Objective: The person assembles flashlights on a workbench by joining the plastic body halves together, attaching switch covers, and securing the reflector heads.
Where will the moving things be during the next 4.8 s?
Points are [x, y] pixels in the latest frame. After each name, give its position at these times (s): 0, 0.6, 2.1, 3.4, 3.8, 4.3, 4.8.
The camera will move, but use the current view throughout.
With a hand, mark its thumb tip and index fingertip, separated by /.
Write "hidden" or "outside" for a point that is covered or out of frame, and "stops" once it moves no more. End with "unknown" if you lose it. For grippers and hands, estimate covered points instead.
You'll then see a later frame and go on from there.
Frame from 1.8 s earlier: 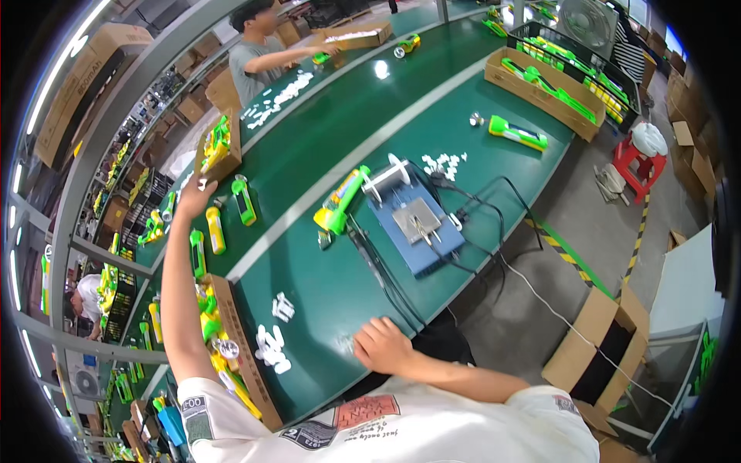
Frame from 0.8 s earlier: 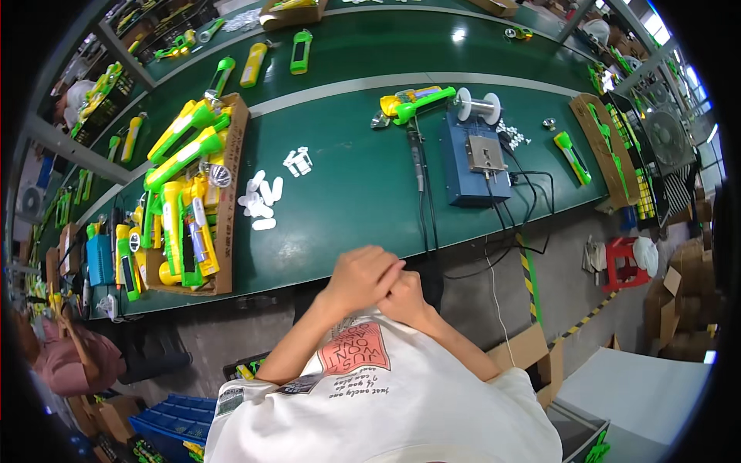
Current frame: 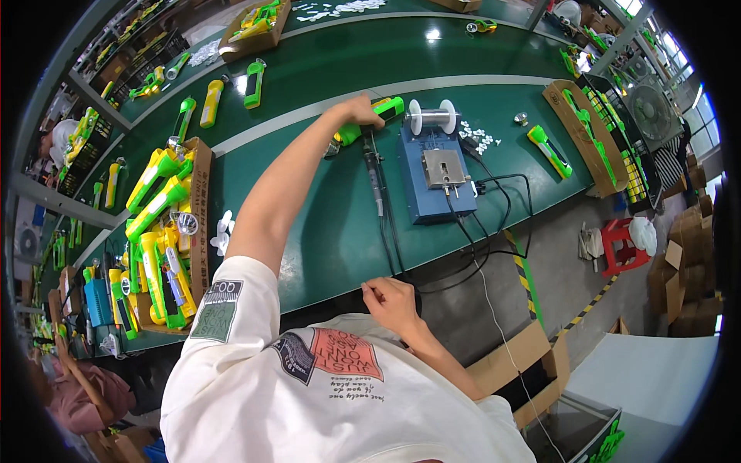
open yellow-green flashlight with exposed battery: [370, 119] [349, 158] [335, 239] [325, 241] [318, 254] [321, 253] [306, 251]
left hand: [379, 126]/[363, 107] [337, 186]/[335, 150] [300, 237]/[312, 222] [270, 249]/[285, 213] [257, 273]/[272, 221] [256, 247]/[284, 213] [239, 234]/[277, 193]
right hand: [367, 286]/[370, 288] [364, 251]/[364, 226] [369, 212]/[339, 217] [378, 205]/[342, 202] [381, 215]/[341, 220] [388, 225]/[351, 206] [345, 275]/[332, 231]

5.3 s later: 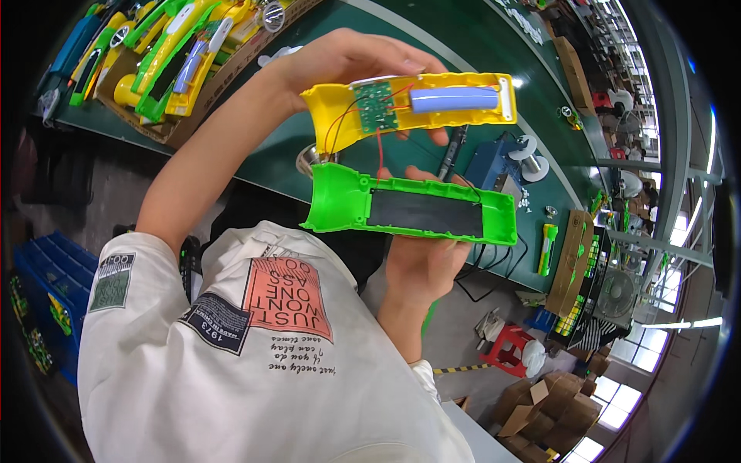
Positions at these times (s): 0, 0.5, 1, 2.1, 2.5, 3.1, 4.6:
open yellow-green flashlight with exposed battery: [411, 156] [413, 166] [417, 168] [393, 166] [389, 164] [348, 87] [172, 25]
left hand: [418, 67]/[447, 94] [447, 71]/[466, 88] unknown
right hand: [452, 237]/[453, 169] [470, 265]/[470, 182] [471, 267]/[472, 189] [457, 244]/[453, 181] [453, 240]/[450, 176] [407, 67]/[379, 56] [200, 7]/outside

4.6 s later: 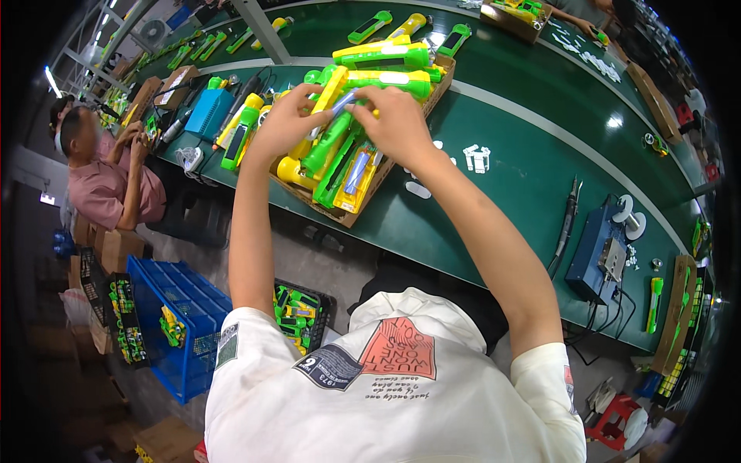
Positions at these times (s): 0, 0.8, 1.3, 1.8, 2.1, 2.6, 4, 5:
open yellow-green flashlight with exposed battery: [328, 122] [316, 132] stops
yellow-green flashlight with dangling reflector: [655, 144] [655, 144] [655, 144] [655, 144] [655, 144] [642, 135] [510, 333] [499, 283]
left hand: [331, 114]/[322, 92] [271, 130]/[273, 125] [451, 223]/[450, 224] [617, 117]/[610, 118] [630, 126]/[618, 107] [634, 136]/[626, 115] [478, 313]/[498, 288] [462, 174]/[454, 161]
right hand: [351, 111]/[358, 90] [335, 153]/[336, 138] [473, 256]/[477, 247] [642, 358]/[641, 352] [525, 408]/[516, 410] [411, 394]/[404, 399] [506, 331]/[484, 309] [490, 300]/[488, 261]

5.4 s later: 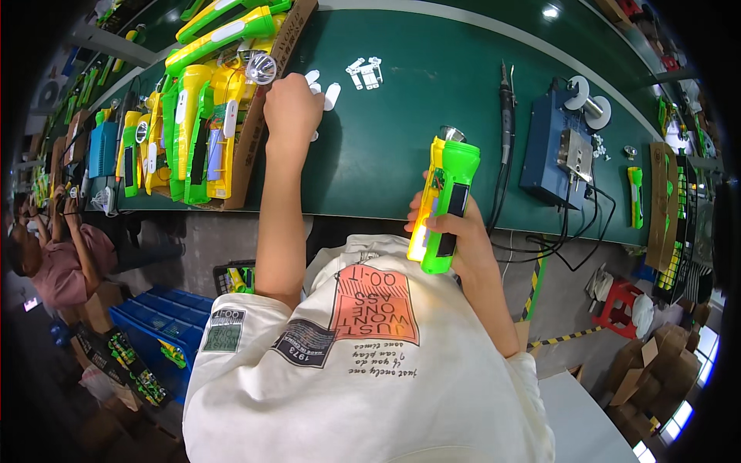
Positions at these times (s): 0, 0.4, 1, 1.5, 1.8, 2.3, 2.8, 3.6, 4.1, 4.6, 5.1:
yellow-green flashlight with dangling reflector: [445, 204] [444, 202] [440, 203] [442, 203] [431, 197] [436, 197] [437, 201] [439, 205] [453, 217] [441, 221] [439, 222]
white oval plastic cover: hidden hidden hidden [351, 146] [397, 169] [409, 170] [412, 178] [422, 184] [437, 200] [426, 212] [427, 218]
left hand: [317, 94]/[305, 98] [304, 92]/[301, 91] [316, 97]/[308, 95] [355, 134]/[356, 128] [394, 158]/[400, 148] [413, 175]/[410, 153] [411, 185]/[412, 159] [419, 188]/[422, 183] [430, 199]/[433, 189] [424, 210]/[432, 207] [425, 215]/[431, 204]
right hand: [433, 224]/[424, 176] [433, 221]/[424, 175] [426, 220]/[422, 177] [427, 218]/[424, 177] [412, 213]/[408, 174] [417, 213]/[414, 173] [418, 215]/[415, 175] [423, 228]/[420, 190] [459, 246]/[424, 198] [441, 248]/[414, 200] [431, 256]/[412, 206]

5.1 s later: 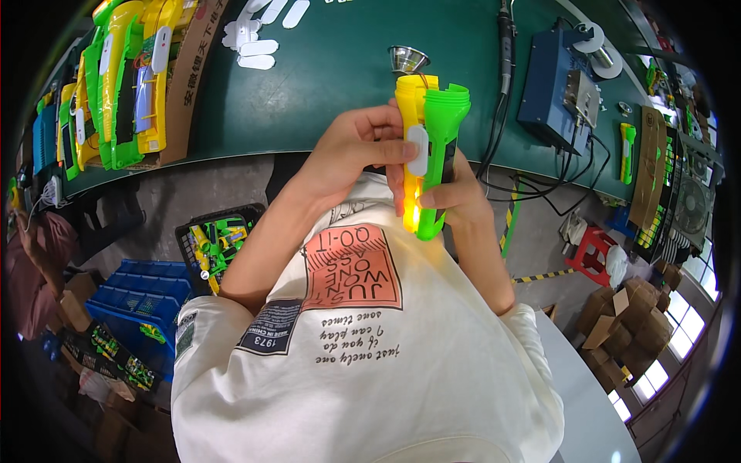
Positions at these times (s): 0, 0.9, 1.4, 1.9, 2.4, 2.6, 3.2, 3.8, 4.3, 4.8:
yellow-green flashlight with dangling reflector: [428, 155] [430, 154] [428, 149] [402, 149] [409, 173] [416, 181] [422, 159] [411, 155] [426, 146] [440, 151]
left hand: [415, 147]/[420, 134] [412, 139]/[420, 138] [415, 151]/[420, 132] [416, 175]/[418, 103] [423, 215]/[417, 125] [434, 226]/[430, 131] [443, 181]/[416, 110] [439, 77]/[412, 89] outside outside
right hand: [423, 198]/[395, 136] [428, 183]/[400, 126] [399, 178]/[408, 121] [388, 191]/[403, 153] [402, 173]/[432, 158] [405, 173]/[435, 164] [390, 179]/[419, 158] [397, 194]/[380, 155] [420, 193]/[397, 140] [428, 192]/[411, 140]

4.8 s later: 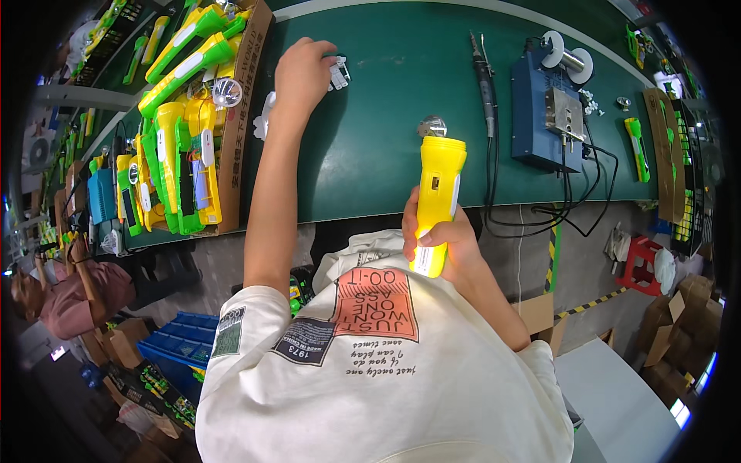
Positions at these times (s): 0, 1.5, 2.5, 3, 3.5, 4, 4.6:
yellow-green flashlight with dangling reflector: [437, 205] [433, 207] [424, 221] stops
small white switch slider: hidden [431, 189] [418, 200] [412, 195] stops
left hand: [329, 56]/[327, 49] [419, 187]/[424, 178] [417, 200]/[431, 202] [411, 194]/[430, 204] [408, 189]/[427, 202] stops
right hand: [429, 241]/[412, 200] [424, 246]/[407, 209] [419, 257]/[404, 232] [414, 261]/[401, 240] [413, 257]/[400, 239] stops

